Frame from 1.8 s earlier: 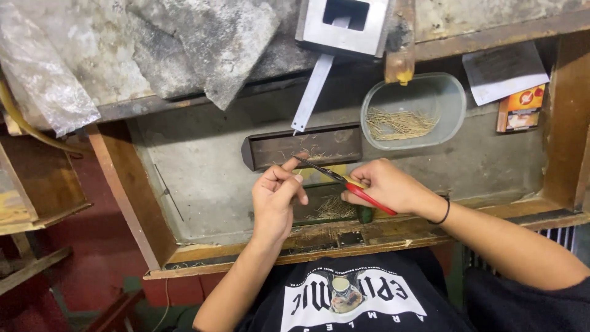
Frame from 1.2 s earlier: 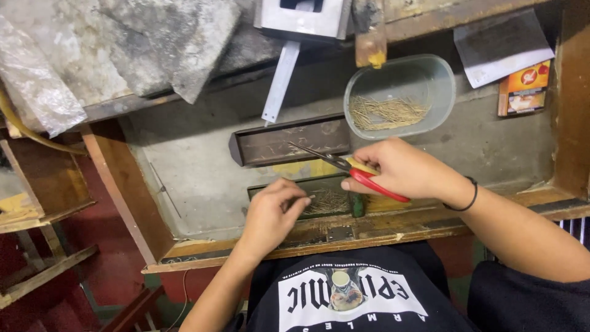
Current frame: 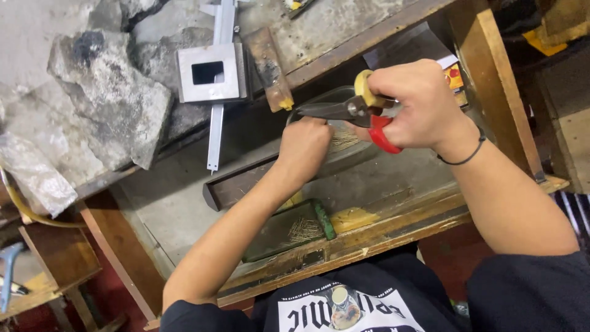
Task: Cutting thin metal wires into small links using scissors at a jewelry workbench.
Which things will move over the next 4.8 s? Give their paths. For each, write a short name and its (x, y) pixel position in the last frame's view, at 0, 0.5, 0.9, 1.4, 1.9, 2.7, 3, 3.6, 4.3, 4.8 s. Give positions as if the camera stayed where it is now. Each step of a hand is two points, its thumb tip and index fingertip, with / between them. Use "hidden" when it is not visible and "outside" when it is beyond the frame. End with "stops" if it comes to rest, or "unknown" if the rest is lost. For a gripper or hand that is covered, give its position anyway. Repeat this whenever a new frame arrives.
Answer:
red and yellow handled scissors: (361, 109) (358, 107) (358, 105) (368, 98) (369, 96) (366, 98) (358, 101) (338, 105) stops
small bunch of thin wires: hidden hidden hidden hidden hidden hidden hidden (331, 122) (326, 125) (314, 124)
left hand: (316, 141)/(320, 145) (314, 139)/(320, 139) (319, 141)/(322, 143) (309, 140)/(320, 140) (324, 138)/(326, 139) (337, 130)/(339, 127) (334, 128)/(337, 127) (325, 117)/(327, 111) (321, 116)/(324, 111) (308, 122)/(312, 116)
right hand: (345, 117)/(392, 111) (365, 110)/(392, 106) (360, 110)/(400, 102) (347, 106)/(401, 104) (347, 103)/(400, 102) (343, 109)/(395, 104) (338, 113)/(385, 101) (345, 130)/(353, 108) (347, 132)/(346, 113) (336, 132)/(343, 110)

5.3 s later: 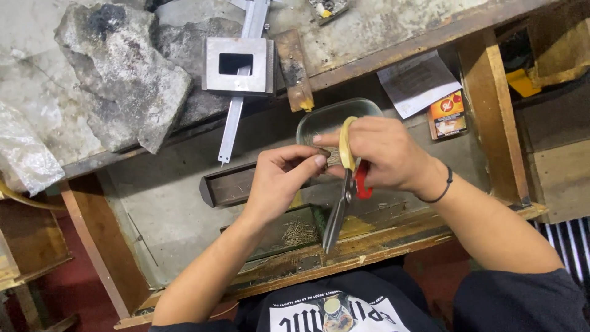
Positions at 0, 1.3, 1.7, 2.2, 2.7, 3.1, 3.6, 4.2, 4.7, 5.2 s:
red and yellow handled scissors: (348, 185) (253, 229) (275, 174) (286, 162) (276, 176) (261, 220) (260, 223) (283, 171) (286, 159) (294, 145)
small bunch of thin wires: (327, 154) (239, 193) (247, 192) (255, 190) (256, 193) (244, 189) (243, 191) (252, 193) (254, 189) (229, 175)
left hand: (325, 158)/(329, 157) (242, 194)/(247, 185) (244, 198)/(236, 170) (255, 196)/(254, 195) (258, 197)/(259, 190) (251, 194)/(252, 188) (246, 194)/(248, 189) (250, 196)/(249, 194) (252, 194)/(253, 193) (230, 181)/(227, 185)
right hand: (318, 169)/(332, 161) (237, 198)/(244, 205) (252, 192)/(262, 182) (258, 183)/(268, 175) (256, 190)/(265, 182) (240, 203)/(254, 201) (242, 204)/(252, 204) (256, 191)/(266, 181) (256, 182)/(268, 174) (266, 165)/(278, 158)

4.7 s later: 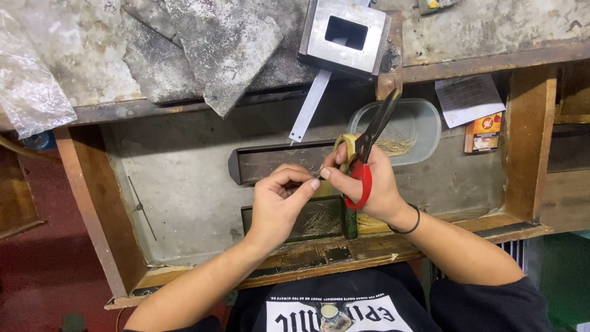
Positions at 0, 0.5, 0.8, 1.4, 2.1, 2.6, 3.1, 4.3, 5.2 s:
red and yellow handled scissors: (362, 151) (373, 139) (374, 136) (374, 135) (360, 143) (375, 141) (365, 167) (351, 168) (346, 177)
small bunch of thin wires: (318, 177) (293, 158) (294, 149) (293, 150) (293, 149) (292, 149) (293, 149) (292, 149) (294, 158)
left hand: (316, 182)/(315, 182) (294, 164)/(290, 169) (295, 158)/(290, 164) (295, 157)/(290, 161) (295, 156)/(291, 161) (294, 155)/(290, 159) (294, 156)/(291, 160) (294, 156)/(289, 158) (295, 165)/(292, 168)
right hand: (321, 170)/(336, 163) (336, 154)/(349, 149) (340, 152)/(352, 145) (339, 152)/(352, 144) (344, 156)/(358, 137) (359, 155)/(379, 142) (363, 188)/(377, 179) (347, 189)/(359, 180) (343, 200)/(366, 195)

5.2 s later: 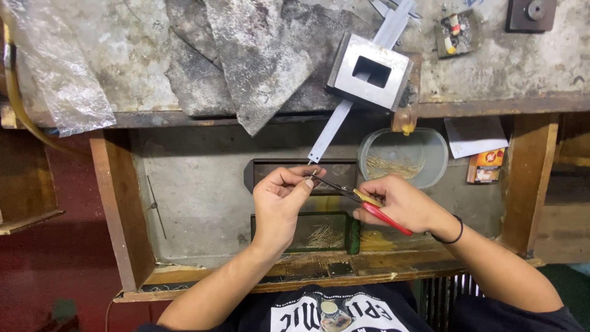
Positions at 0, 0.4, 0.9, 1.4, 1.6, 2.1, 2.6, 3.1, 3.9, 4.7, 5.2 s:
red and yellow handled scissors: (357, 196) (352, 214) (350, 216) (349, 217) (348, 216) (356, 206) (384, 198) (461, 168) (479, 162) (485, 161) (460, 154)
small bunch of thin wires: (313, 174) (313, 196) (311, 197) (310, 199) (310, 198) hidden hidden hidden hidden hidden hidden
left hand: (313, 181)/(310, 183) (313, 199)/(308, 203) (312, 200)/(307, 204) (311, 202)/(305, 206) (310, 202)/(305, 206) (302, 205)/(300, 205) (325, 242)/(329, 233) (328, 199)/(329, 185) (393, 160)/(394, 165) (409, 166)/(409, 165) (427, 168)/(428, 169)
right hand: (353, 217)/(374, 214) (355, 232)/(372, 232) (352, 233)/(367, 232) (351, 233)/(368, 235) (352, 232)/(367, 234) (356, 222)/(373, 228) (388, 222)/(399, 210) (452, 179)/(488, 184) (467, 168)/(495, 172) (475, 167)/(502, 170) (441, 172)/(454, 162)

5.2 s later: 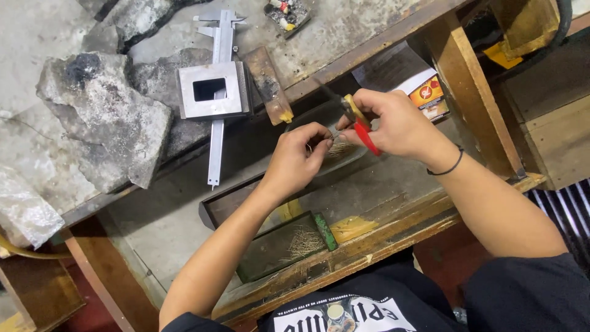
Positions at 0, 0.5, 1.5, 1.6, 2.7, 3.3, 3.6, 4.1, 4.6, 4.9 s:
red and yellow handled scissors: (350, 113) (363, 95) (263, 203) (263, 209) (264, 233) (264, 231) (262, 230) (263, 227) (264, 229) (272, 201)
small bunch of thin wires: (334, 137) hidden hidden (247, 204) (242, 207) (245, 202) (245, 203) (248, 202) (243, 203) (252, 210)
left hand: (328, 140)/(332, 140) (323, 144)/(327, 140) (249, 214)/(254, 207) (246, 211)/(251, 204) (245, 210)/(251, 220) (247, 205)/(251, 197) (250, 207)/(251, 198) (249, 209)/(250, 200) (246, 208)/(247, 202) (255, 218)/(257, 212)
right hand: (343, 137)/(350, 123) (349, 123)/(353, 111) (275, 206)/(261, 201) (258, 211)/(254, 207) (245, 221)/(250, 217) (247, 215)/(250, 212) (247, 215)/(251, 213) (245, 214)/(252, 209) (249, 216)/(254, 211) (260, 212)/(262, 200)

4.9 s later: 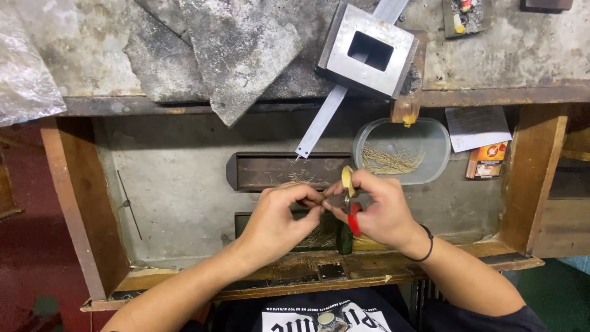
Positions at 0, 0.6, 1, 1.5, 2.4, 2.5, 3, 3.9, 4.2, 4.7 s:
red and yellow handled scissors: (348, 201) (371, 180) (390, 164) (383, 171) (368, 169) (378, 167) (383, 165) (361, 189) (357, 186) (353, 186)
small bunch of thin wires: (322, 200) (328, 197) (306, 177) (299, 167) stops
left hand: (322, 210)/(329, 206) (325, 202)/(323, 201) (302, 186)/(299, 193) (299, 175)/(294, 181) (298, 172)/(294, 176) stops
right hand: (328, 206)/(337, 195) (333, 193)/(347, 188) (350, 177)/(364, 172) (348, 179)/(361, 173) (355, 180)/(370, 169) (363, 176)/(383, 164) (368, 179)/(389, 163) (359, 213)/(370, 204) (355, 210)/(365, 201) (350, 211)/(360, 202)

